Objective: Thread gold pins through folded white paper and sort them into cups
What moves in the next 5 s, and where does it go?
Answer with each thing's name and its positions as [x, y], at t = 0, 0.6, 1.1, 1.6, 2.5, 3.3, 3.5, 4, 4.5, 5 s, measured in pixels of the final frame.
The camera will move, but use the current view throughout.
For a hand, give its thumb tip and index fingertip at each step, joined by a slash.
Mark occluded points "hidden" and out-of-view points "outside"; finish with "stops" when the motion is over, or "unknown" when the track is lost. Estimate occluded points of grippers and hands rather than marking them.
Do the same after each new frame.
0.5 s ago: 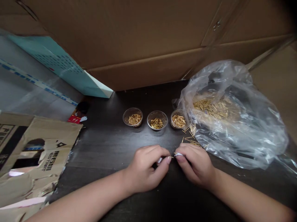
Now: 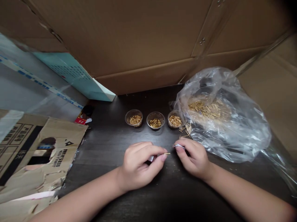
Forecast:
folded white paper: [151, 158] hidden hidden hidden [150, 149] [156, 157] [157, 156] [156, 155] [164, 149] [164, 151]
folded white paper: [179, 146] [177, 145] [176, 145] [178, 145] [182, 149] [180, 155] [177, 155] [175, 154] [184, 152] [177, 155]
gold pin: hidden hidden hidden [153, 145] [169, 145] [173, 153] [172, 153] [171, 150] [176, 148] [170, 151]
left hand: [164, 154]/[166, 154] [139, 136]/[139, 135] [148, 140]/[150, 133] [152, 121]/[152, 123] [172, 146]/[167, 148] [175, 152]/[169, 156] [174, 151]/[169, 155] [172, 150]/[166, 155] [170, 149]/[168, 143] [172, 152]/[167, 152]
right hand: [177, 148]/[176, 150] [176, 147]/[175, 150] [176, 148]/[175, 151] [177, 148]/[176, 150] [182, 152]/[181, 156] [178, 158]/[178, 161] [175, 157]/[175, 159] [175, 157]/[173, 152] [179, 152]/[178, 154] [175, 155]/[173, 156]

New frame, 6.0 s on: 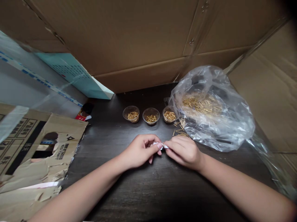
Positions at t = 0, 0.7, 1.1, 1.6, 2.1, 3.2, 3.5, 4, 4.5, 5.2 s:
left hand: [165, 145]/[162, 150] [161, 142]/[158, 145] [161, 142]/[158, 146] [161, 142]/[158, 146] [161, 142]/[160, 146] stops
right hand: [166, 149]/[164, 147] [164, 143]/[167, 149] [164, 143]/[167, 149] [164, 146]/[169, 152] [164, 144]/[167, 151] [163, 146]/[170, 152] [164, 146]/[171, 155] [163, 147]/[168, 155] [164, 148]/[170, 153] [163, 146]/[171, 153]

